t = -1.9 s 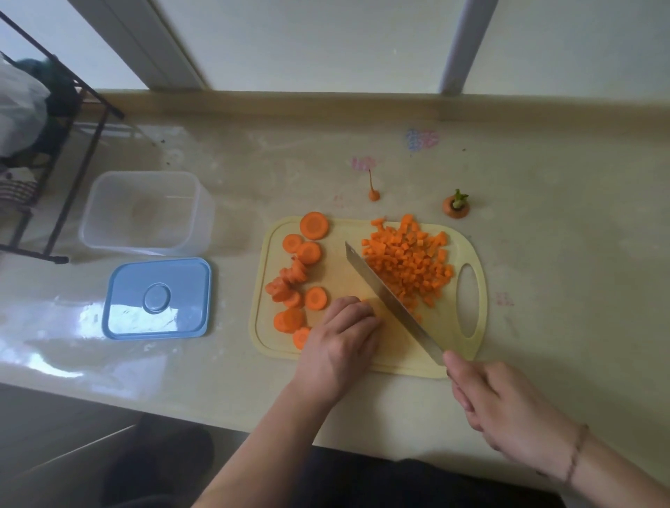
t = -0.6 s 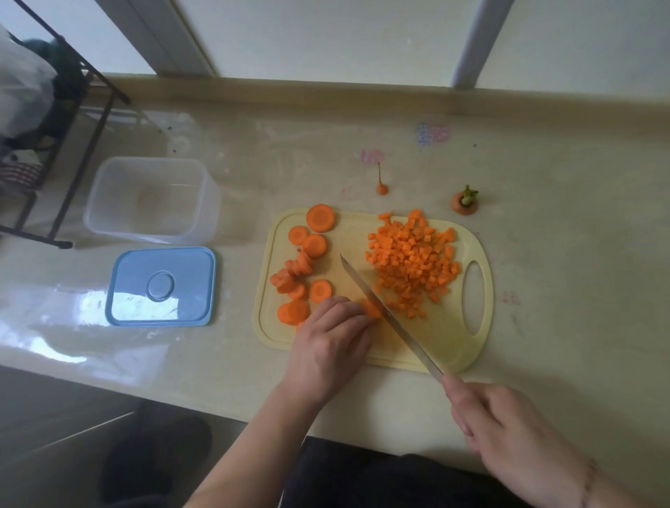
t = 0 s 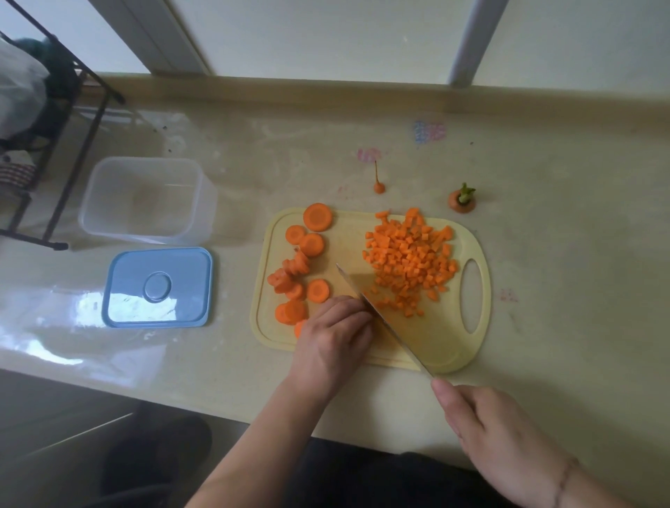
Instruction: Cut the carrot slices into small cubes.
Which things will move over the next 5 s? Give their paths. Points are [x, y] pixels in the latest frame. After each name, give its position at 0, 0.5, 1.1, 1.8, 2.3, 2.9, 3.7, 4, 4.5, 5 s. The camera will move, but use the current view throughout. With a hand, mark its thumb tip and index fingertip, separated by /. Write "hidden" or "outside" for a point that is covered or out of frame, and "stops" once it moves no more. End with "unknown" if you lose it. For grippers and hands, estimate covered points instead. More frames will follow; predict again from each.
cleaver with wooden handle: [386, 324] [391, 296] [411, 309] [409, 327] [395, 324] [391, 329] [396, 333] [395, 346] [389, 346] [379, 338]
small round carrot slice: [318, 290] [318, 290] [318, 290] [318, 290] [324, 304] [340, 307] [361, 310] stops
left hand: [367, 315]/[368, 312] [372, 296]/[375, 293] [357, 289]/[350, 288] [295, 240]/[302, 230] [323, 299]/[324, 280] [366, 319]/[365, 315] [358, 322]/[361, 317] [359, 320]/[360, 319] [351, 324]/[355, 323] [350, 325]/[355, 323]
right hand: [447, 384]/[469, 430] [437, 344]/[465, 391] [471, 369]/[497, 382] [479, 402]/[505, 408] [449, 389]/[465, 428] [438, 383]/[465, 435] [451, 385]/[481, 436] [468, 413]/[484, 434] [447, 399]/[488, 440] [438, 403]/[476, 433]

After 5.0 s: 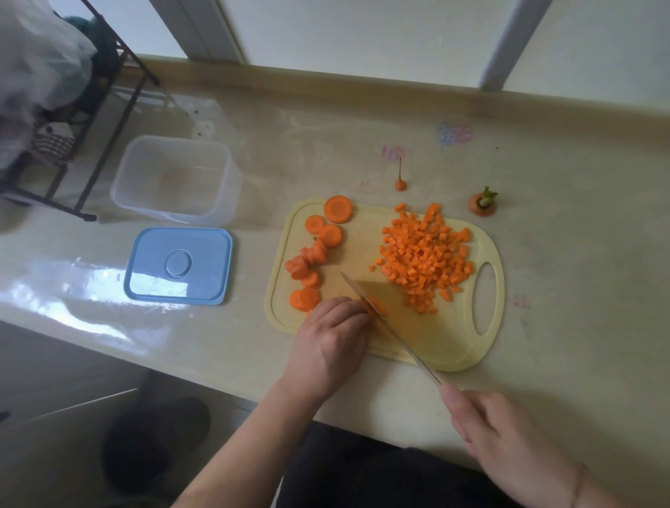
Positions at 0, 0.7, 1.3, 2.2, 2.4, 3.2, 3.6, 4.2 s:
cleaver with wooden handle: [392, 329] [430, 363] [467, 386] [471, 339] [455, 337] [405, 306] [408, 303] [416, 308]
small round carrot slice: [375, 308] [390, 313] [381, 307] [374, 311] [373, 309] [380, 302] [382, 299] hidden
left hand: [363, 316]/[367, 315] [385, 313]/[386, 309] [370, 291]/[385, 297] [360, 307]/[383, 291] [365, 306]/[381, 292] [393, 308]/[370, 302] [380, 308]/[375, 294] [387, 308]/[388, 301]
right hand: [448, 393]/[480, 430] [537, 463]/[513, 410] outside/[561, 436] [556, 426]/[572, 431] [539, 419]/[561, 429] [458, 355]/[490, 400] [460, 354]/[491, 396] [452, 348]/[485, 394]

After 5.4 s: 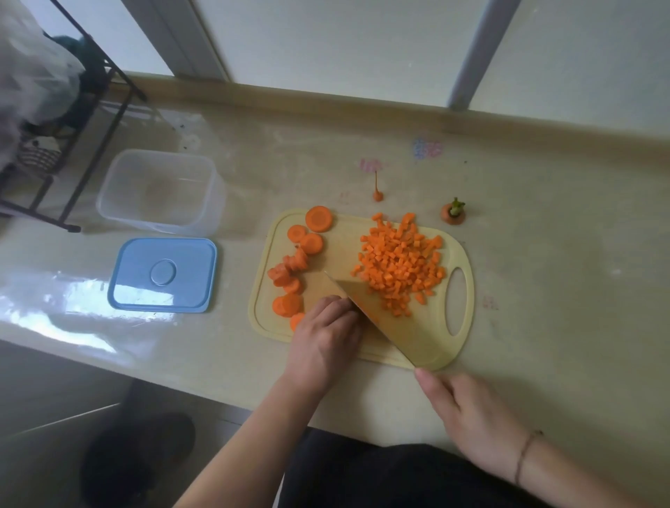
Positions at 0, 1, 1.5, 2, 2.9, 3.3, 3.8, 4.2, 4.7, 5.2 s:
cleaver with wooden handle: [383, 322] [393, 313] [393, 315] [395, 334] [383, 334] [371, 319] [412, 328] [380, 356] [384, 349] [396, 343]
medium round carrot slice: [291, 304] [318, 329] [366, 319] [367, 311] [358, 313] [357, 315] [357, 318] [356, 321] [361, 318] [396, 305]
left hand: [355, 315]/[358, 311] [319, 332]/[316, 321] [369, 321]/[359, 306] [367, 323]/[368, 314] [362, 321]/[359, 323] [359, 324]/[359, 323] [301, 288]/[306, 279] [345, 296]/[346, 293] [349, 302]/[346, 303] [381, 308]/[397, 294]
right hand: [420, 369]/[455, 412] [439, 347]/[465, 392] [439, 357]/[467, 401] [457, 388]/[485, 424] [446, 385]/[474, 421] [413, 365]/[443, 409] [473, 377]/[506, 396] [448, 410]/[471, 412] [425, 392]/[465, 404] [434, 394]/[461, 388]

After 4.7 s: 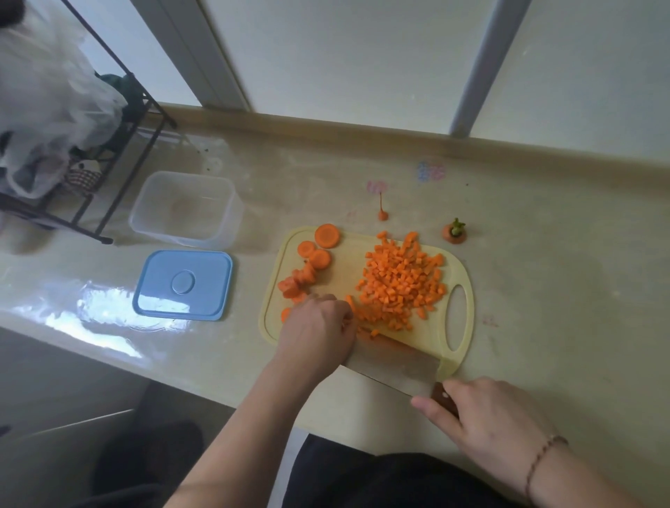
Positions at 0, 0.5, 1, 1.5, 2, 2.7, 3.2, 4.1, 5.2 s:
cleaver with wooden handle: [382, 359] [393, 354] [441, 298] [437, 300] [435, 304] [384, 330] [375, 329] [378, 320] [384, 323]
medium round carrot slice: [364, 331] [397, 320] [366, 331] [364, 330] [366, 333] [349, 323] [342, 329] [348, 330] [351, 333]
left hand: [352, 315]/[350, 316] [383, 321]/[399, 308] [335, 297]/[349, 294] [337, 323]/[355, 316] [363, 335]/[364, 320] [344, 331]/[344, 312] [330, 320]/[329, 312] [346, 333]/[346, 325] [357, 339]/[351, 318]
right hand: [418, 400]/[459, 416] [427, 403]/[456, 400] [482, 346]/[496, 397] [480, 354]/[491, 400] [477, 359]/[492, 403] [425, 380]/[445, 423] [413, 378]/[436, 424] [415, 366]/[435, 410] [421, 366]/[435, 414]

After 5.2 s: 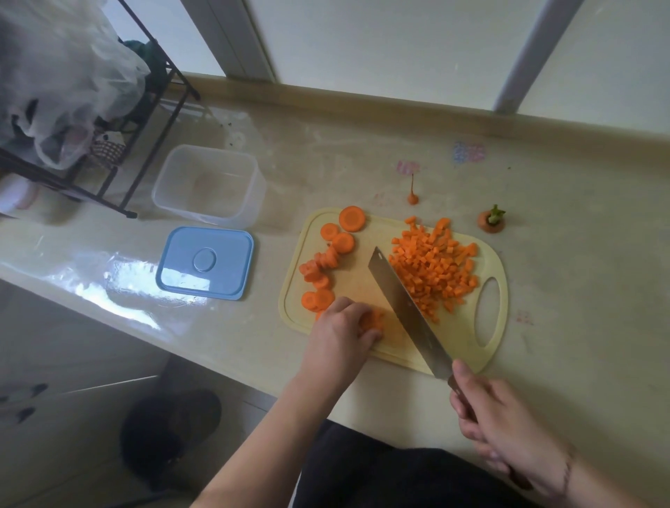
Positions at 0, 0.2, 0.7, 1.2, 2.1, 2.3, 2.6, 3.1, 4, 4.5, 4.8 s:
cleaver with wooden handle: [410, 314] [407, 313] [407, 313] [401, 319] [402, 321] [401, 333] [399, 337] [425, 308] [428, 315] [414, 326] [409, 318]
medium round carrot slice: [373, 322] [384, 313] [383, 314] [383, 315] [383, 315] [375, 319] hidden hidden hidden hidden hidden
large round carrot slice: [352, 218] [352, 218] [352, 218] [352, 218] [352, 218] [352, 218] [352, 218] [357, 218] hidden hidden [362, 317]
left hand: [379, 328]/[374, 306] [387, 323]/[379, 301] [389, 322]/[374, 304] [385, 319]/[388, 316] [379, 325]/[381, 321] [346, 326]/[357, 323] [319, 311]/[331, 311] [360, 214]/[356, 193] [403, 292]/[389, 301] [410, 259]/[396, 270] [341, 290]/[338, 281]
right hand: [449, 363]/[461, 413] [445, 364]/[459, 414] [449, 366]/[466, 416] [443, 365]/[466, 417] [448, 367]/[477, 427] [451, 378]/[478, 438] [448, 374]/[475, 430] [471, 363]/[486, 417] [482, 388]/[489, 377] [461, 393]/[465, 370] [459, 368]/[470, 424]

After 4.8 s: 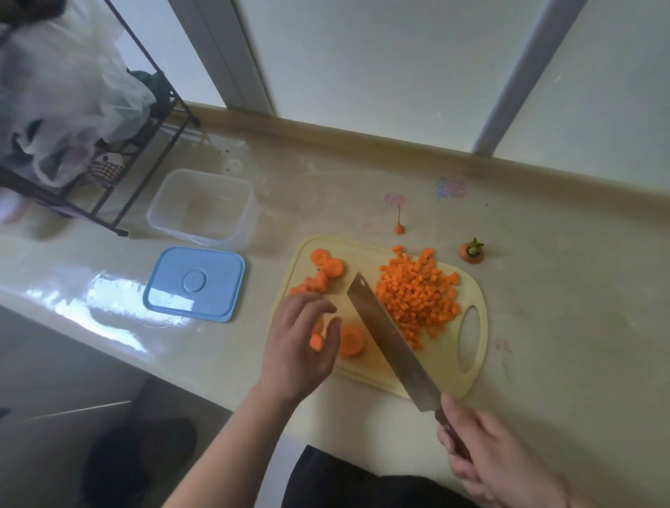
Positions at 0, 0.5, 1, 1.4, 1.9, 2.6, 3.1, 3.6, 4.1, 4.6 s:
cleaver with wooden handle: [395, 344] [389, 344] [382, 358] [376, 351] [381, 365] [379, 367] [371, 363] [352, 348] [414, 364] [417, 363]
left hand: [330, 315]/[328, 306] [357, 351]/[358, 338] [360, 350]/[361, 345] [358, 351]/[362, 345] [357, 354]/[357, 350] [352, 354]/[355, 350] [347, 355]/[351, 355] [346, 353]/[351, 355] [347, 349]/[350, 328] [352, 348]/[362, 330]
right hand: [441, 393]/[452, 450] [428, 393]/[445, 444] [426, 405]/[456, 458] [419, 397]/[452, 440] [435, 418]/[473, 460] [432, 419]/[468, 462] [422, 415]/[460, 456] [396, 389]/[433, 441] [465, 430]/[496, 477] [463, 406]/[489, 472]

